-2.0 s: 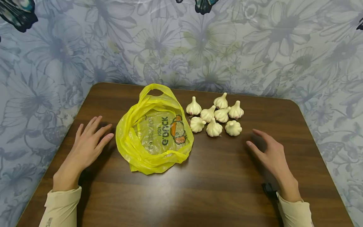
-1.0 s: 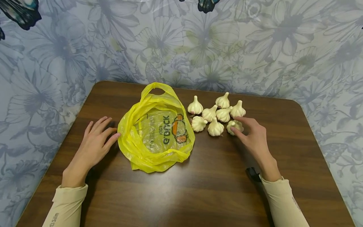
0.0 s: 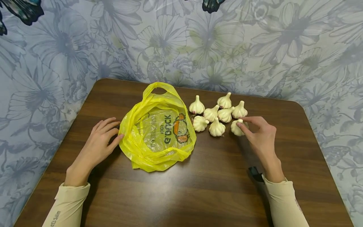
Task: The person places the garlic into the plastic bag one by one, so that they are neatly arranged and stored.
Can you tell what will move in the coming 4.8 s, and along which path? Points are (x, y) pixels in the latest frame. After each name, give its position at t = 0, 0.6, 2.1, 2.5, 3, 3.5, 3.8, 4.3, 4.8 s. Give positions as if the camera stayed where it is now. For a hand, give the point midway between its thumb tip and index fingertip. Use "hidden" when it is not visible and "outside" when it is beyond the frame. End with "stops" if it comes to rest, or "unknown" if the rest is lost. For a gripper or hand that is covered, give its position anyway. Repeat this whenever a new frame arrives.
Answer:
white garlic bulb: (238, 128) (235, 122) (199, 104) (192, 102) (178, 102) (169, 102) (164, 104) (160, 107) (161, 111)
right hand: (241, 122) (239, 115) (202, 95) (192, 93) (177, 92) (167, 93) (161, 96) (157, 99) (157, 103)

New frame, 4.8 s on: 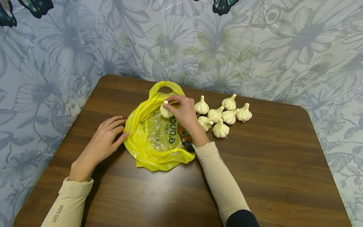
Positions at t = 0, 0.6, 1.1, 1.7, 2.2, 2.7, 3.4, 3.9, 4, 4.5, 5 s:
right hand: (163, 103) (164, 104) (165, 103) (169, 99) (176, 101) (185, 103) (206, 108) (219, 112) (219, 115) (217, 122) (216, 123)

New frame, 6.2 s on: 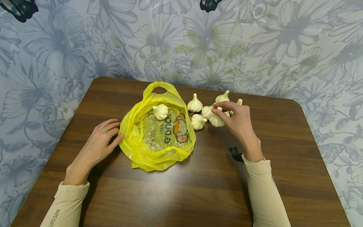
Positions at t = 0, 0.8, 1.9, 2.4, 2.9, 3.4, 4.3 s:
white garlic bulb: (217, 119) (210, 113) (177, 112) (171, 111) (158, 115) (151, 120) (148, 123)
right hand: (213, 109) (206, 103) (171, 100) (165, 101) (151, 106) (143, 112) (142, 116)

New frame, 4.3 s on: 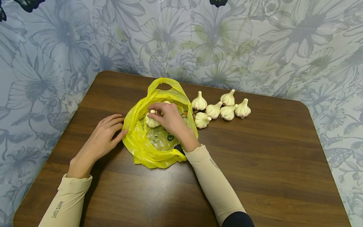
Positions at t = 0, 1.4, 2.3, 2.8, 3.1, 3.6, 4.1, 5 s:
white garlic bulb: (243, 109) (243, 109) (243, 109) (243, 109) (243, 109) (243, 109) (242, 109) (249, 105)
right hand: (146, 113) (157, 104) (191, 100) (209, 97) (228, 91) (252, 94) (245, 101) (255, 96)

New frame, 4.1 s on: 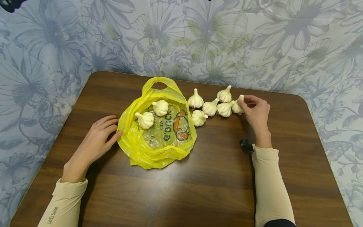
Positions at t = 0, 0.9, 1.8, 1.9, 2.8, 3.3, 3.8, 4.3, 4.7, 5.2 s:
white garlic bulb: (238, 106) (246, 102) (238, 95) (230, 96) (201, 99) (193, 100) (179, 99) (171, 105) (170, 108) (172, 110)
right hand: (242, 97) (252, 92) (243, 86) (236, 86) (203, 90) (194, 91) (179, 90) (170, 96) (168, 99) (168, 103)

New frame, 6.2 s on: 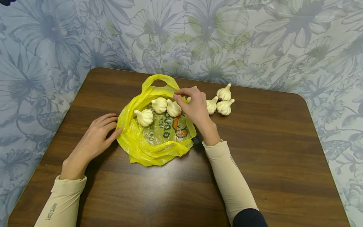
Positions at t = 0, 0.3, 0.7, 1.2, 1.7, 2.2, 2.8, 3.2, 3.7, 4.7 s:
right hand: (173, 95) (174, 95) (178, 94) (194, 93) (207, 95) (231, 91) (231, 100) (231, 100) (237, 97) (231, 93)

